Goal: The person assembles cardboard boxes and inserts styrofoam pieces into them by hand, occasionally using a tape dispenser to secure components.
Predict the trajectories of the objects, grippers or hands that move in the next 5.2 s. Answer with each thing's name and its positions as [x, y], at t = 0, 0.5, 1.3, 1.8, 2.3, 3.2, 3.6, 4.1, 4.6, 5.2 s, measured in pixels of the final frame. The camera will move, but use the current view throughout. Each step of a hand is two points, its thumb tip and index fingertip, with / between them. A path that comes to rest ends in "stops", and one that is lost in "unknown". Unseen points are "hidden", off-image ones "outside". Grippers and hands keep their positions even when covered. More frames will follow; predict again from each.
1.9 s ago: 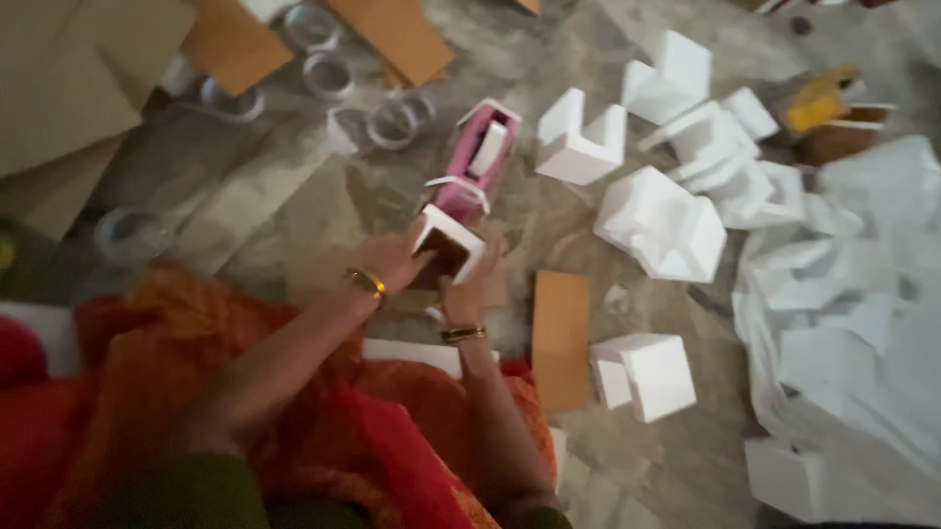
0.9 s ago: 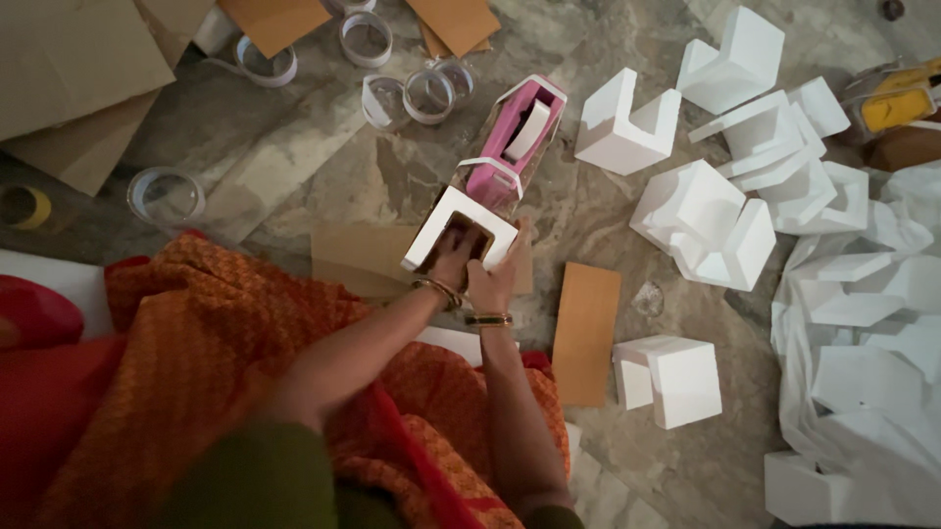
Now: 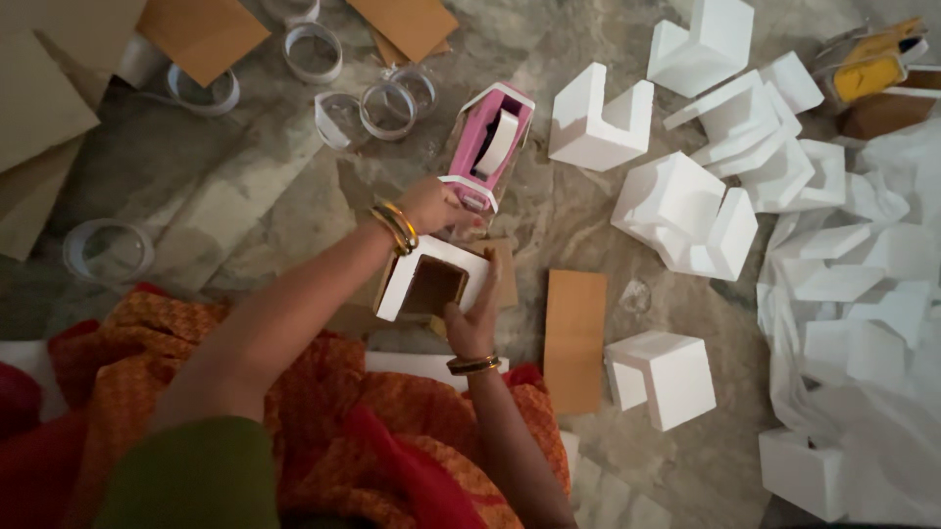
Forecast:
white styrofoam U-piece: [662, 376] [662, 376] [662, 376] [652, 382] [512, 311] [463, 287] [428, 271] [493, 283] [434, 276] [410, 275]
long brown cardboard strip: [397, 294] [397, 294] [397, 294] [397, 294] [397, 294] [378, 262] [367, 261] [401, 265] [357, 261] [362, 258]
left hand: [478, 224]/[455, 221] [434, 245]/[433, 232] [433, 389]/[429, 347] [274, 308]/[257, 278] [236, 284]/[229, 261] [333, 236]/[325, 214] [350, 243]/[342, 222] [358, 249]/[345, 241] [349, 244]/[337, 238] [380, 275]/[359, 257]
right hand: [456, 306]/[495, 251] [454, 302]/[486, 254] [594, 436]/[627, 438] [648, 383]/[662, 384] [500, 315]/[525, 306] [489, 291]/[509, 272] [459, 268]/[477, 240] [515, 292]/[538, 280] [463, 278]/[482, 262] [470, 264]/[473, 269]

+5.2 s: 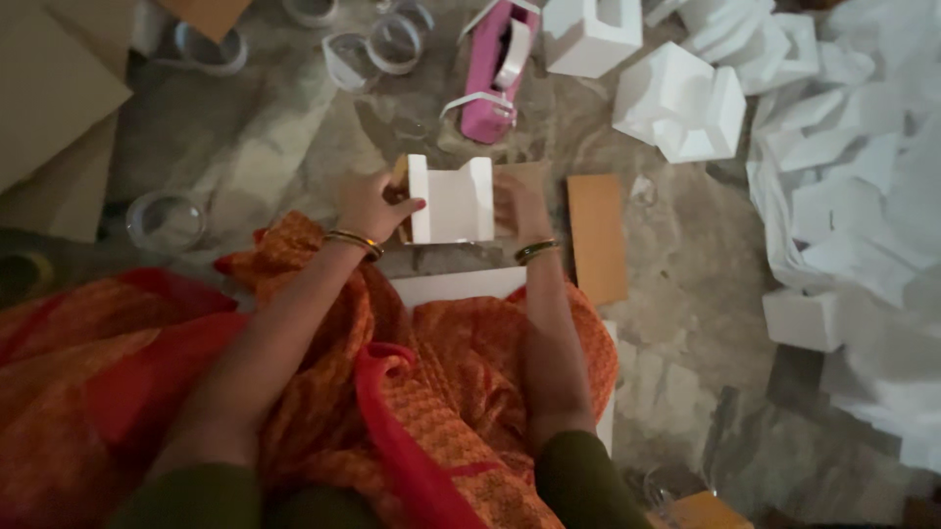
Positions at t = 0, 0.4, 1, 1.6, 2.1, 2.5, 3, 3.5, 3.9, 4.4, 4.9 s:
white styrofoam U-piece: [450, 201] [447, 195] [447, 187] [449, 200] [458, 195] [447, 214] [456, 199] [459, 199] [458, 196] [464, 218] [475, 219]
short orange-brown cardboard piece: [597, 237] [597, 237] [597, 237] [595, 216] [563, 153] [475, 179] [475, 221] [464, 203] [458, 203] [463, 221] [470, 222]
left hand: [427, 203]/[401, 189] [422, 197]/[396, 183] [454, 238]/[433, 155] [443, 252]/[447, 173] [454, 252]/[439, 163] [452, 245]/[463, 189] [458, 250]/[449, 190] [457, 255]/[443, 196] [453, 256]/[454, 185] [435, 266]/[464, 184] [447, 264]/[478, 179]
right hand: [498, 184]/[500, 190] [519, 186]/[513, 185] [505, 217]/[493, 209] [569, 243]/[627, 211] [532, 220]/[581, 175] [462, 243]/[487, 189] [465, 271]/[473, 214] [449, 243]/[454, 233] [440, 227]/[451, 225] [492, 209]/[504, 154] [492, 204]/[499, 178]

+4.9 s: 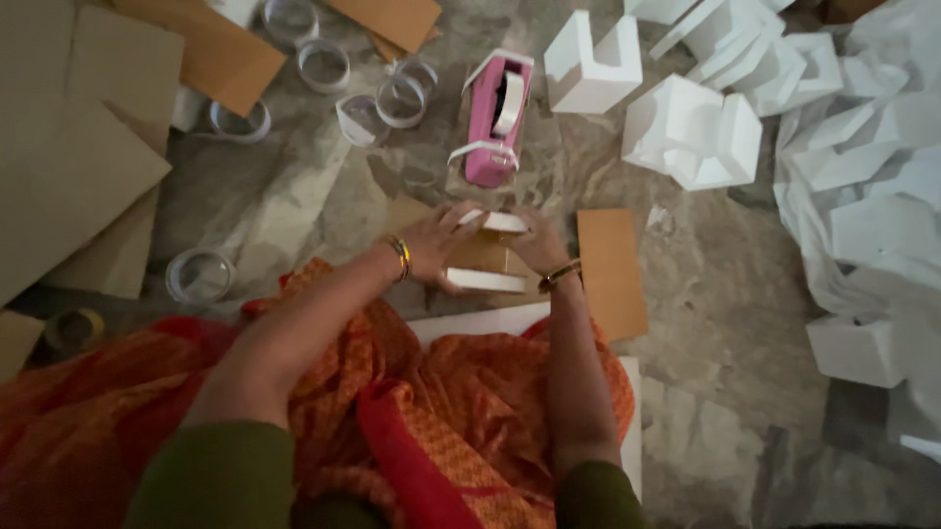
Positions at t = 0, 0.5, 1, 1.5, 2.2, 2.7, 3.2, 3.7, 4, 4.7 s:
white styrofoam U-piece: [487, 250] [485, 250] [491, 253] [492, 251] [485, 254] [465, 249] [464, 247] [464, 238] [462, 244] [469, 251]
long brown cardboard strip: hidden [476, 316] [476, 322] [476, 321] [473, 322] [452, 316] [439, 316] [437, 309] [439, 312] [446, 320]
short orange-brown cardboard piece: [482, 253] [485, 250] [492, 257] [490, 254] [484, 253] [460, 249] [457, 245] [460, 234] [459, 245] [473, 248]
left hand: [458, 293]/[484, 211] [499, 147]/[485, 146] [482, 228]/[474, 218] [476, 231]/[458, 187] [482, 204]/[475, 193] [473, 207]/[473, 171] [479, 216]/[470, 202] [473, 200]/[473, 189] [475, 225]/[478, 188] [481, 226]/[475, 205]
right hand: [502, 234]/[508, 209] [494, 232]/[498, 208] [503, 235]/[507, 210] [508, 234]/[508, 208] [496, 235]/[495, 212] [477, 224]/[475, 196] [539, 155]/[535, 149] [503, 219]/[498, 217] [492, 230]/[490, 234] [499, 206]/[493, 202]

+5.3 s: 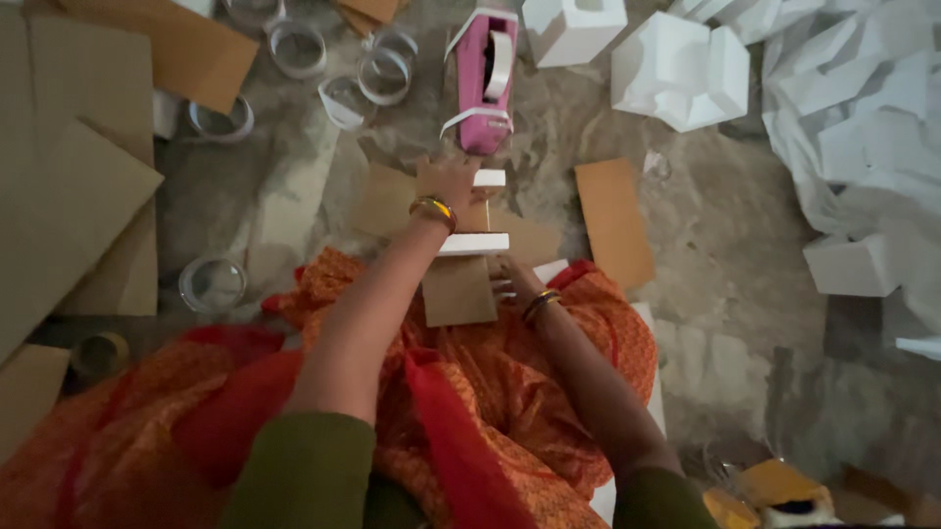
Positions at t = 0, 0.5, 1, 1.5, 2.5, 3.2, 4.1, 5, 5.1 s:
white styrofoam U-piece: [473, 215] [479, 215] [485, 206] [486, 213] [497, 231] [496, 238] [458, 215] [464, 228] [469, 225]
long brown cardboard strip: [459, 288] [473, 254] [466, 239] [474, 250] [491, 268] [491, 279] hidden hidden hidden
short orange-brown cardboard piece: [472, 216] [476, 212] [484, 203] [486, 210] [494, 230] [493, 238] [468, 222] stops
left hand: [483, 192]/[476, 165] [474, 182]/[463, 170] [471, 211]/[455, 230] [506, 106]/[487, 111] [488, 185]/[473, 161] [455, 192]/[440, 172] [484, 196]/[470, 166] [489, 206]/[481, 179] [486, 203]/[478, 181]
right hand: [502, 255]/[492, 271] [526, 234]/[492, 236] [512, 188]/[509, 156] [516, 194]/[504, 164] [522, 209]/[506, 180] [512, 211]/[503, 189] [509, 143]/[507, 141] [508, 158]/[507, 163] [498, 151]/[499, 157]

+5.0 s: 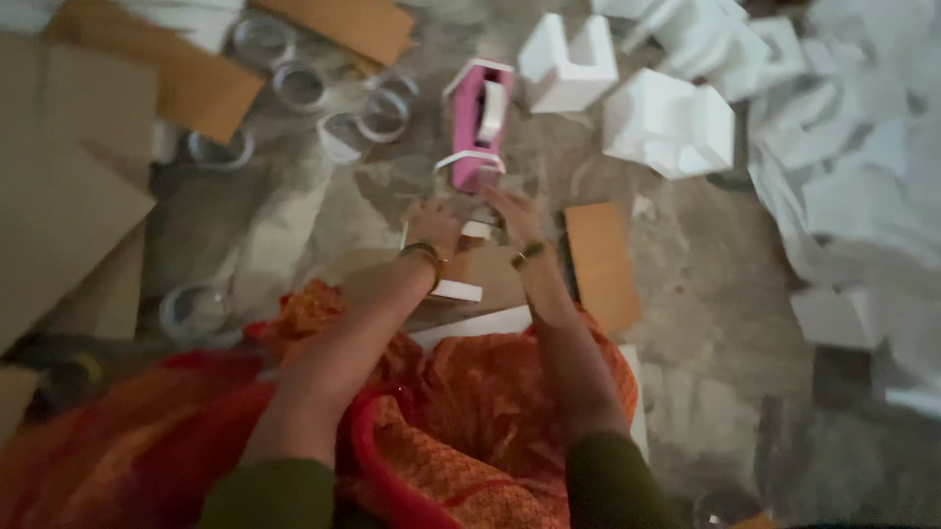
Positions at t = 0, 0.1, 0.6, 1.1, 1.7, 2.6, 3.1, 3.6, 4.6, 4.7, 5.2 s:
white styrofoam U-piece: [450, 262] [455, 258] [457, 254] [478, 248] [479, 236] [467, 252] [467, 258] [457, 261] outside outside hidden
long brown cardboard strip: hidden hidden hidden [452, 217] [445, 226] [433, 241] [435, 255] [422, 256] outside outside hidden
short orange-brown cardboard piece: [457, 266] [457, 260] [459, 256] [477, 258] [474, 257] [471, 255] [471, 267] [462, 273] hidden hidden hidden
left hand: [474, 240]/[467, 215] [471, 238]/[464, 216] [451, 221]/[456, 209] [449, 236]/[418, 194] [491, 193]/[489, 201] [482, 261]/[473, 265] [498, 197]/[478, 197] [467, 231]/[466, 223] [373, 249]/[361, 239] [386, 255]/[373, 246] [405, 286]/[389, 284]
right hand: [494, 196]/[493, 201] [485, 188]/[486, 194] [478, 230]/[479, 223] [502, 239]/[517, 208] [483, 225]/[507, 204] [495, 238]/[496, 209] [494, 246]/[497, 221] [490, 254]/[492, 230] [899, 509]/[894, 513] outside [659, 223]/[656, 227]

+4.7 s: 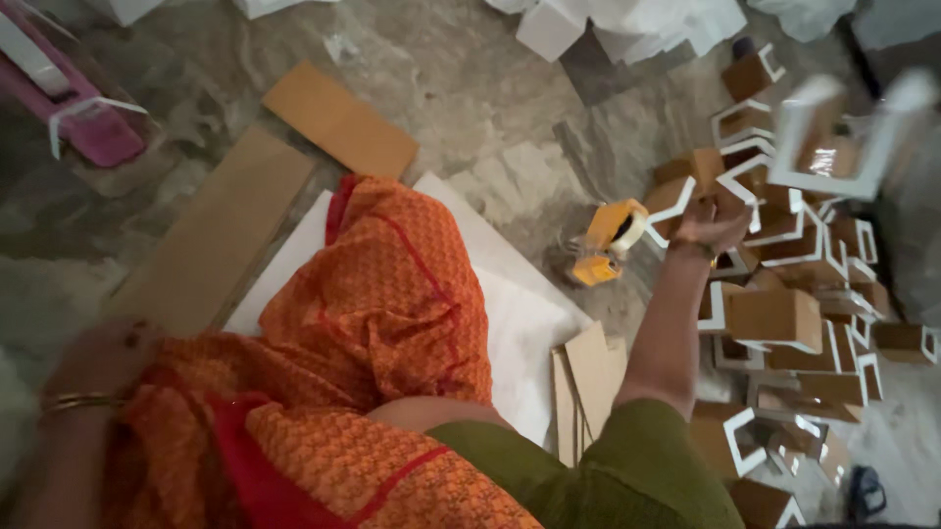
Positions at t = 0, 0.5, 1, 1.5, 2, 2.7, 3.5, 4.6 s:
white styrofoam U-piece: [306, 3] [306, 3] [306, 3] [321, 1] [244, 200] [259, 213] [249, 224] [185, 277]
long brown cardboard strip: [216, 238] [216, 238] [216, 238] [216, 238] [216, 238] [222, 290] [188, 282] [137, 310]
left hand: [151, 332]/[134, 334] [190, 344]/[179, 354] [174, 348]/[167, 364] [174, 339]/[164, 349] [173, 332]/[164, 333] [178, 310]/[160, 309] [145, 317]/[113, 308] [164, 294]/[119, 292]
right hand: [711, 203]/[702, 206] [380, 105]/[382, 110] outside [317, 11]/[327, 25] [268, 253]/[269, 230] [289, 210]/[283, 158] [282, 216]/[273, 160] [301, 205]/[309, 200]

